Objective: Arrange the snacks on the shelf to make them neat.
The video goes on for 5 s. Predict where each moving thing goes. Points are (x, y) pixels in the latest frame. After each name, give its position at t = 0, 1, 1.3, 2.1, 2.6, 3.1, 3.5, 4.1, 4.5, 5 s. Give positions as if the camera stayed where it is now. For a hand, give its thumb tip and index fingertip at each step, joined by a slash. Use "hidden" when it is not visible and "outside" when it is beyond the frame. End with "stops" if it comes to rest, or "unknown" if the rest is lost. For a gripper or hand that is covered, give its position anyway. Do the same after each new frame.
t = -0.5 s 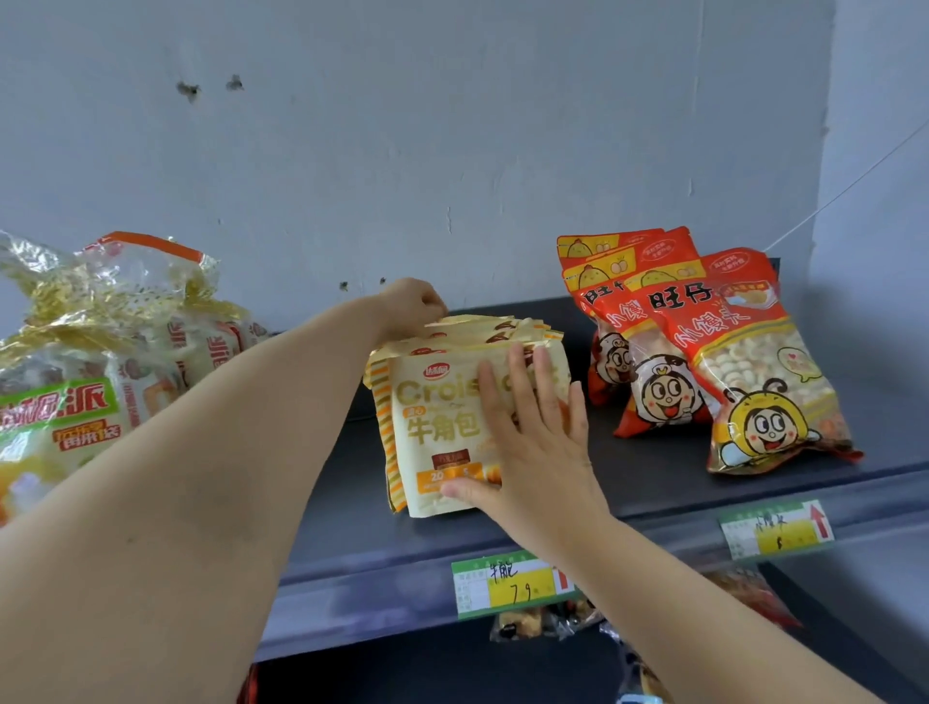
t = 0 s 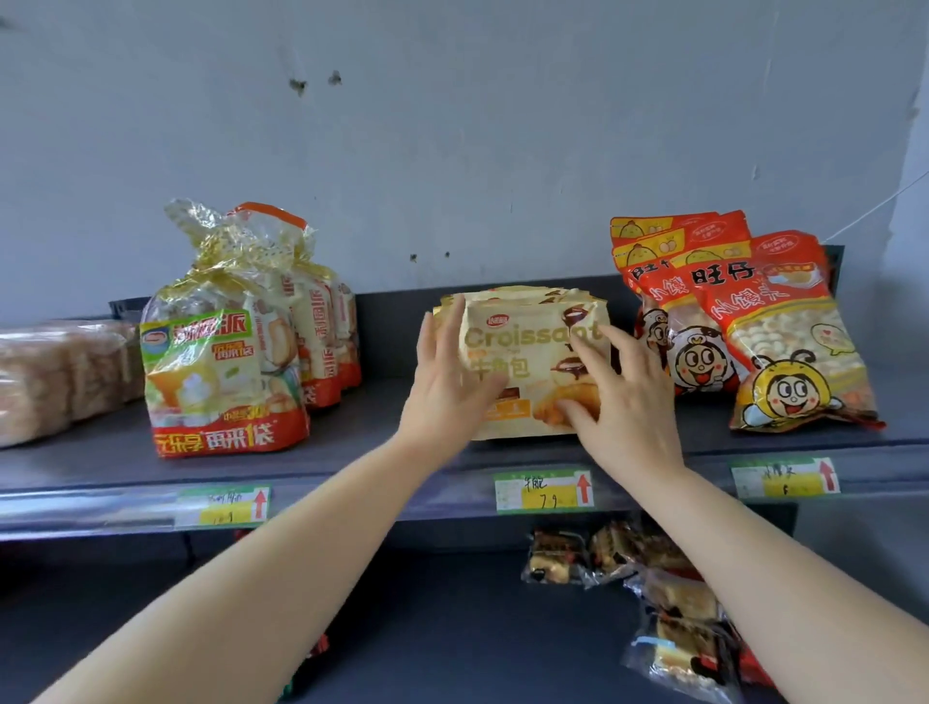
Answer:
red Wangzai snack bag with bee cartoon: (784, 334) (784, 334) (784, 334) (784, 334) (784, 334) (779, 333) (740, 309) (788, 313) (786, 336) (816, 328)
red Wangzai snack bag with chef cartoon: (694, 328) (694, 328) (694, 328) (694, 328) (694, 328) (694, 328) (694, 328) (694, 328) (708, 289) (760, 290)
left hand: (503, 372)/(462, 295) (511, 400)/(486, 324) (501, 413)/(471, 345) (590, 451)/(613, 416) (739, 413)/(736, 377) (784, 348)/(751, 358) (737, 330)/(682, 319) (818, 338)/(732, 326) (789, 332)/(748, 323) (810, 316)/(774, 316)
right hand: (560, 403)/(577, 338) (575, 416)/(582, 357) (591, 422)/(604, 363) (695, 463)/(719, 412) (808, 416)/(835, 376) (828, 343)/(861, 329) (770, 318)/(793, 303) (812, 337)/(810, 325) (809, 291)/(787, 322) (831, 298)/(852, 263)

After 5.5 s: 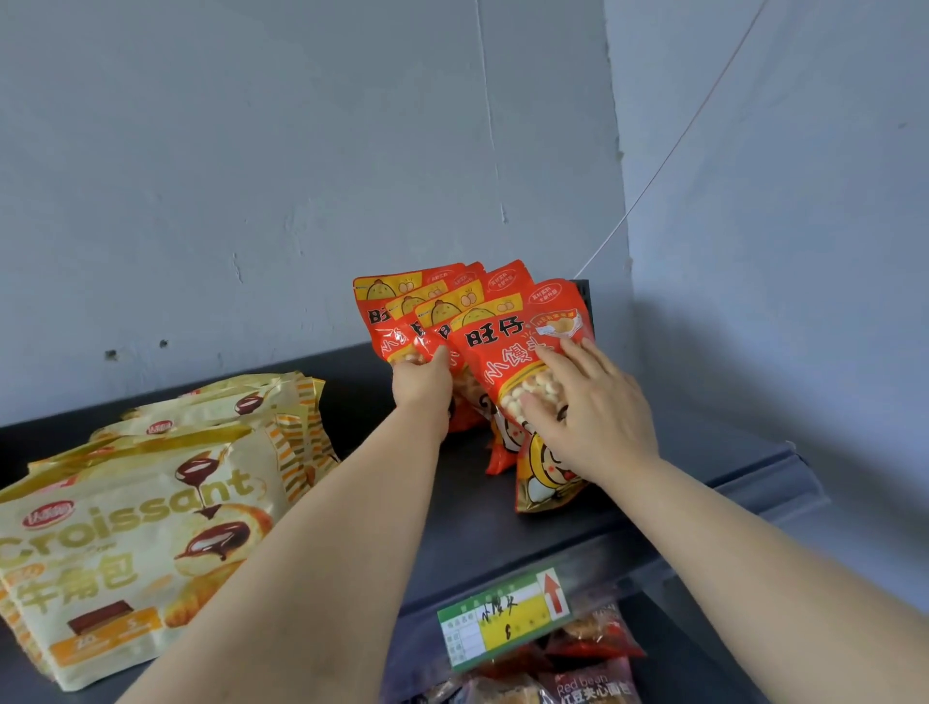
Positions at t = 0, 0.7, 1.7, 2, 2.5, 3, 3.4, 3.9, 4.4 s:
red Wangzai snack bag with bee cartoon: (534, 389) (539, 387) (535, 377) (500, 388) (534, 380) (532, 375) (492, 389) (503, 391) (491, 380)
red Wangzai snack bag with chef cartoon: (486, 380) (486, 380) (462, 369) (441, 398) (472, 379) (474, 374) (438, 375) hidden hidden
red Wangzai snack bag with chef cartoon: (424, 345) (428, 358) (388, 370) (388, 370) (431, 359) (415, 346) (415, 346) hidden hidden
left hand: (445, 344)/(427, 357) (455, 360)/(451, 366) (456, 356)/(470, 381) (411, 357)/(400, 372) (443, 387)/(436, 393) (477, 363)/(467, 365) (451, 380)/(460, 383) (530, 435)/(476, 390) (505, 424)/(446, 418)
right hand: (526, 387)/(540, 340) (533, 383)/(552, 339) (505, 393)/(541, 340) (474, 412)/(500, 352) (500, 397)/(534, 343) (505, 391)/(534, 336) (460, 413)/(499, 352) (545, 422)/(529, 385) (530, 387)/(542, 358)

